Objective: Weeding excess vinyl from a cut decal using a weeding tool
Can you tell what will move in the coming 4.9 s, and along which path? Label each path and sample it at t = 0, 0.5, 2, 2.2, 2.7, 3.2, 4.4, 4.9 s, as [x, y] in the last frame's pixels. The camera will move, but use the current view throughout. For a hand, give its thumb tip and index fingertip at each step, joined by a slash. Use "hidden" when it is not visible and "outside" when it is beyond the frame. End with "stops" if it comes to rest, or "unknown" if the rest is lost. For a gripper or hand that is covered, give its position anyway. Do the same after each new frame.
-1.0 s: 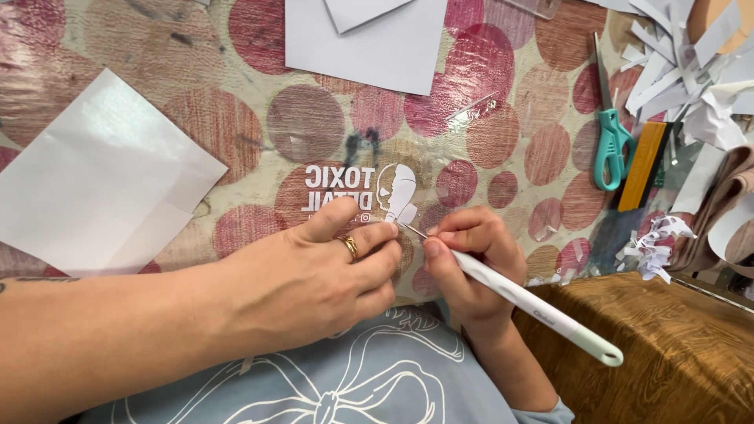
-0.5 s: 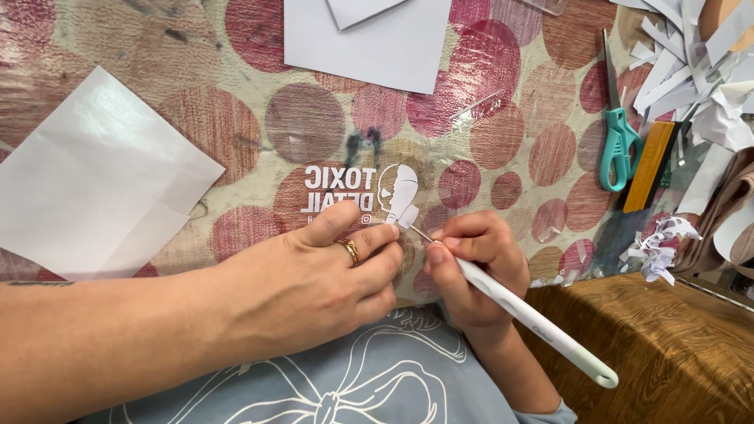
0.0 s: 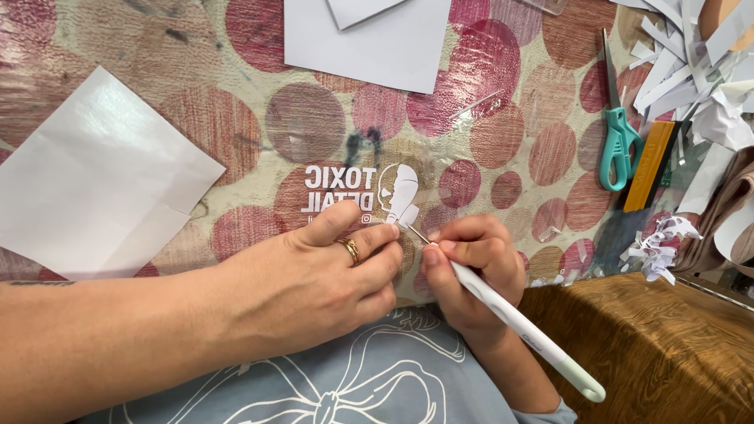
white weeding tool: [511, 316] [515, 311] [518, 303] [520, 300] [533, 279] [523, 295] [520, 303] [522, 302]
right hand: [430, 246]/[453, 257] [434, 247]/[454, 257] [435, 244]/[452, 257] [436, 245]/[453, 258] [452, 242]/[467, 247] [439, 239]/[460, 252] stops

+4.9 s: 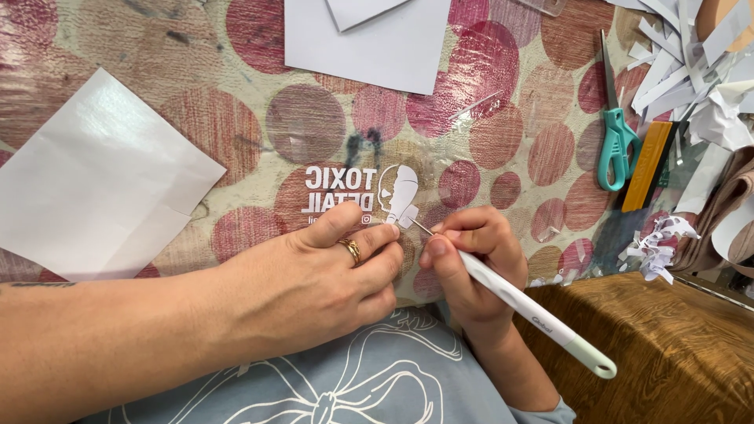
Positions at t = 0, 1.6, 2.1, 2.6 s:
white weeding tool: [520, 302] hidden hidden [526, 328]

